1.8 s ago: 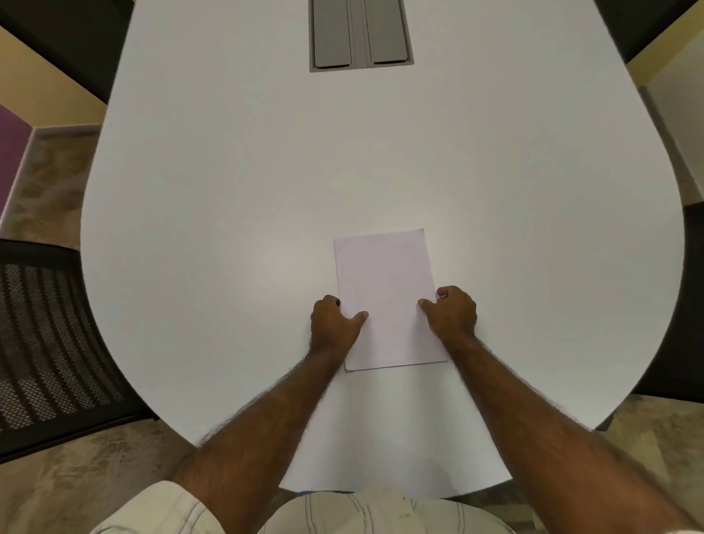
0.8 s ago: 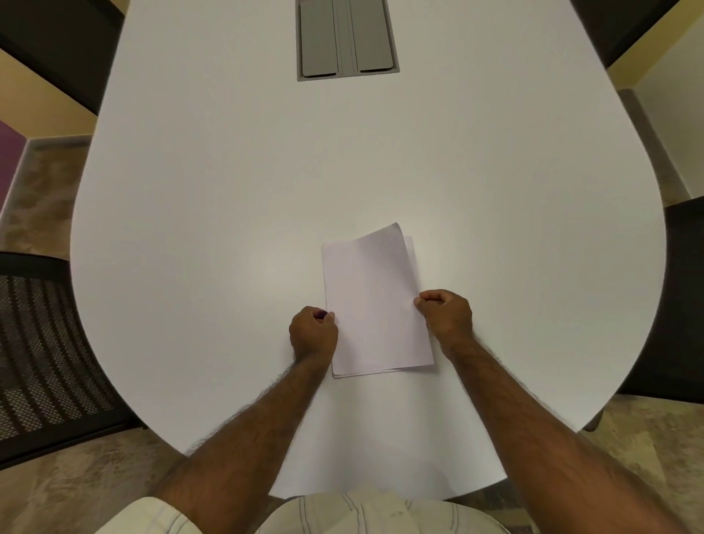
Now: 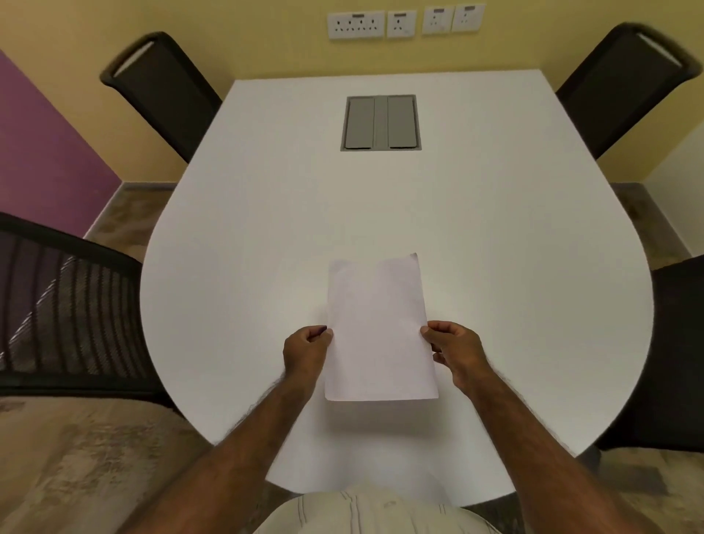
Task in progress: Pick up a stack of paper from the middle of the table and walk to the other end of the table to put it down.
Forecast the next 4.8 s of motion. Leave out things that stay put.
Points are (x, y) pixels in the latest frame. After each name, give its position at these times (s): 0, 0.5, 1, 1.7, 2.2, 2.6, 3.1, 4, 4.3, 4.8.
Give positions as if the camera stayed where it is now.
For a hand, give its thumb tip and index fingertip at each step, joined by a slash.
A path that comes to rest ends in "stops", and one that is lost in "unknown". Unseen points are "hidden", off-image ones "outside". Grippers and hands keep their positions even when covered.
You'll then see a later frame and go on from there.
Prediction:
white paper sheet: (378, 330) (312, 424) outside outside outside outside outside outside outside (40, 151)
left hand: (326, 334)/(325, 332) (247, 448)/(248, 444) outside outside outside outside outside outside outside (44, 132)/(49, 136)
right hand: (423, 333)/(425, 330) (371, 402)/(372, 395) (197, 512)/(201, 505) outside outside outside outside outside (6, 184)/(14, 184) (45, 171)/(52, 170)

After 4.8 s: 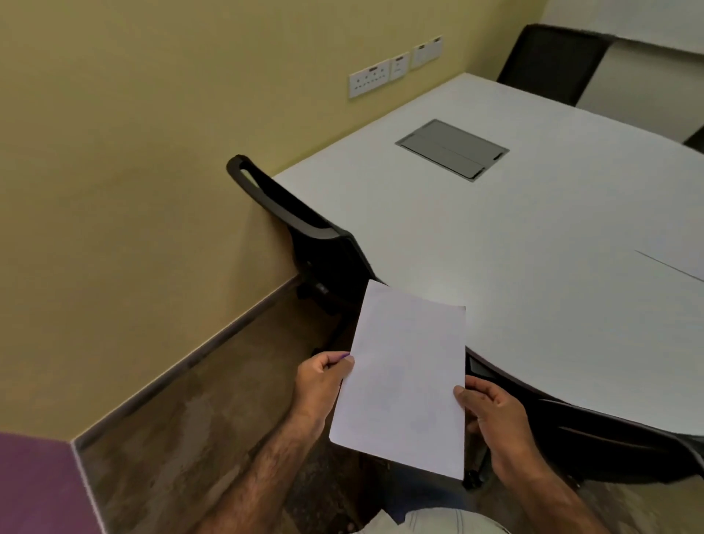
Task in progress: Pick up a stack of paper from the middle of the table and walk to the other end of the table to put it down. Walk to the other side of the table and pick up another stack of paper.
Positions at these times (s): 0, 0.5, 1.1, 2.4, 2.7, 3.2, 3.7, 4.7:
white paper sheet: (406, 375) (439, 299) (451, 223) (417, 177) (415, 180) (414, 182) (409, 185) (409, 185)
left hand: (353, 356)/(354, 357) (391, 273)/(393, 275) (408, 190)/(411, 194) (394, 163)/(394, 163) (395, 166)/(394, 168) (392, 167)/(391, 170) (390, 165)/(386, 169) (444, 213)/(440, 210)
right hand: (460, 386)/(460, 378) (487, 314)/(491, 307) (492, 242)/(499, 238) (440, 187)/(440, 188) (437, 187)/(437, 190) (433, 191)/(435, 194) (439, 201)/(443, 204) (460, 270)/(477, 270)

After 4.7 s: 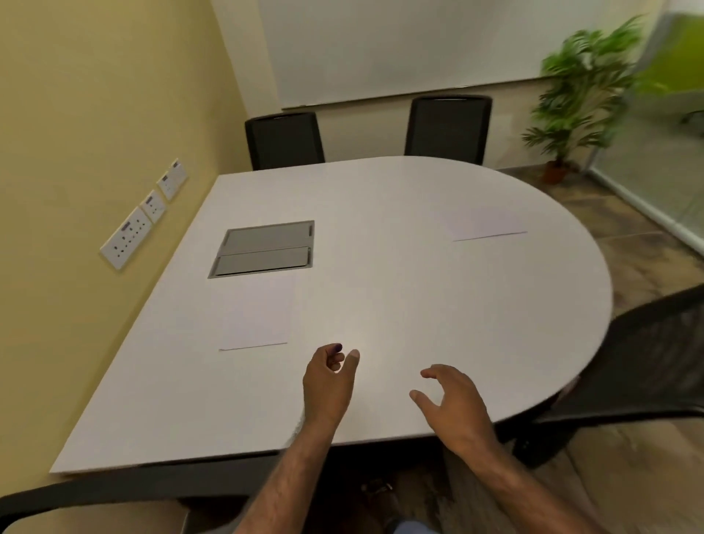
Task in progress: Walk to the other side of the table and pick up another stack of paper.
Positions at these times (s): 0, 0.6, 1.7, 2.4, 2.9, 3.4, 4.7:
left hand: (354, 352)/(343, 348) (615, 533)/(583, 464) outside outside outside outside (680, 171)/(653, 168)
right hand: (412, 392)/(421, 374) (622, 531)/(628, 491) outside outside outside outside (689, 162)/(671, 155)

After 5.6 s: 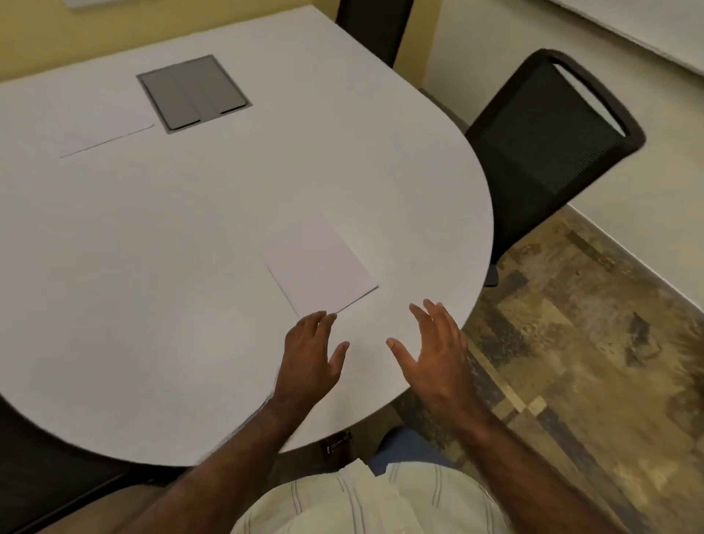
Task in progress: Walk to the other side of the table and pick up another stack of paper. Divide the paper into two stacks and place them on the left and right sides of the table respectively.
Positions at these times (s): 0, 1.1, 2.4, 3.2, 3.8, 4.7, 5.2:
white paper sheet: (318, 266) (315, 264) (322, 260) (312, 250) (222, 269) (151, 279) (152, 285)
left hand: (346, 345)/(331, 318) (288, 272)/(269, 283) (287, 268)/(284, 271) (266, 259)/(265, 263) (163, 263)/(165, 267) (90, 268)/(93, 273) (98, 276)/(99, 280)
right hand: (390, 341)/(416, 306) (338, 251)/(349, 240) (351, 239)/(354, 240) (347, 230)/(350, 229) (258, 259)/(262, 260) (172, 274)/(170, 279) (176, 282)/(177, 288)

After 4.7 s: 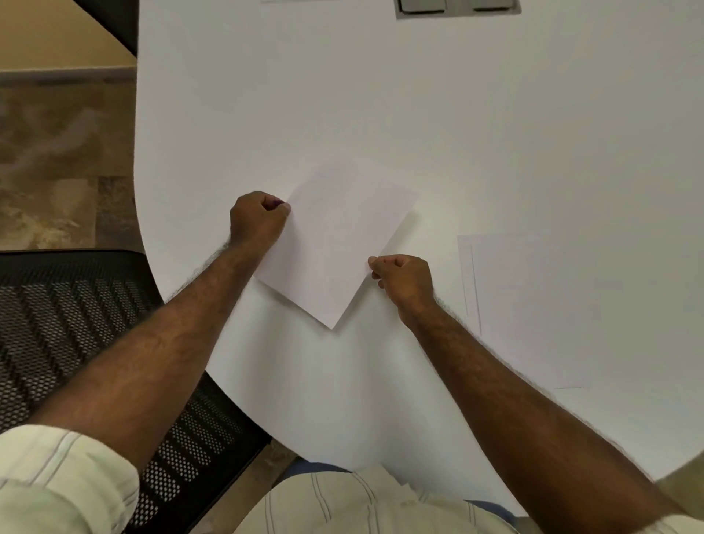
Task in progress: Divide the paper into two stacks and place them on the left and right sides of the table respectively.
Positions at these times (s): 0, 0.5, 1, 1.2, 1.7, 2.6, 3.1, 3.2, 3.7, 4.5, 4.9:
white paper sheet: (526, 308) (526, 308) (526, 308) (526, 308) (526, 308) (528, 314) (542, 328) (550, 335) (614, 379) outside outside
left hand: (284, 205)/(282, 209) (284, 212)/(281, 214) (318, 219)/(310, 218) (358, 236)/(351, 234) (472, 298)/(463, 295) (496, 320)/(479, 312) (512, 338)/(500, 323) (521, 345)/(508, 328) (587, 396)/(569, 369) (690, 351)/(682, 346) (689, 267)/(682, 266)
right hand: (372, 258)/(373, 269) (365, 262)/(366, 272) (410, 277)/(410, 286) (450, 290)/(447, 294) (561, 325)/(564, 319) (583, 325)/(585, 321) (603, 336)/(599, 334) (614, 341)/(609, 340) outside/(701, 391) outside outside

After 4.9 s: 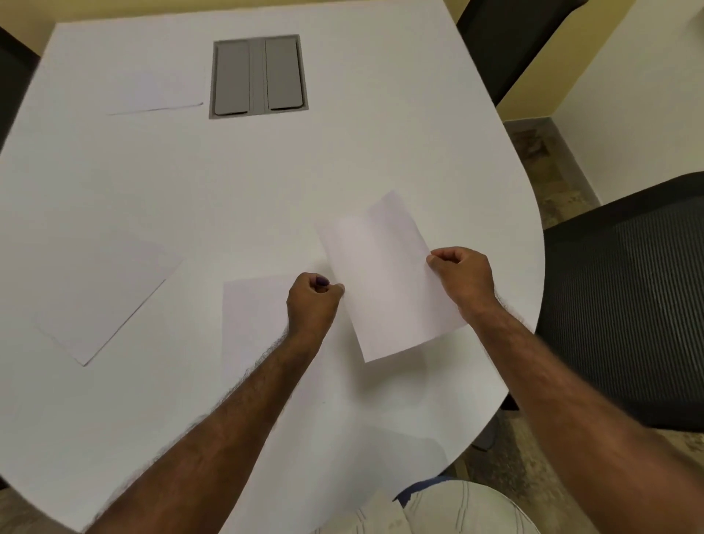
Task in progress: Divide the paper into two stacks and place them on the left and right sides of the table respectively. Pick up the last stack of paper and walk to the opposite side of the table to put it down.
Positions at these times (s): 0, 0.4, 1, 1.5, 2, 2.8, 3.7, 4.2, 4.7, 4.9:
white paper sheet: (387, 277) (398, 248) stops
white paper sheet: (272, 344) (272, 344) (272, 344) (272, 344) (272, 344) (273, 340) (291, 351) (378, 406) outside outside
left hand: (339, 286)/(326, 285) (360, 262)/(351, 266) (368, 265)/(360, 267) (362, 270)/(353, 275) (298, 318)/(290, 328) (226, 352)/(208, 354) (239, 359)/(234, 363) (326, 414)/(320, 413) outside outside
right hand: (432, 257)/(431, 256) (433, 222)/(433, 222) (428, 224)/(427, 224) (436, 226)/(434, 227) (382, 290)/(381, 291) (305, 348)/(317, 346) (322, 364)/(330, 378) (427, 432)/(429, 437) outside outside

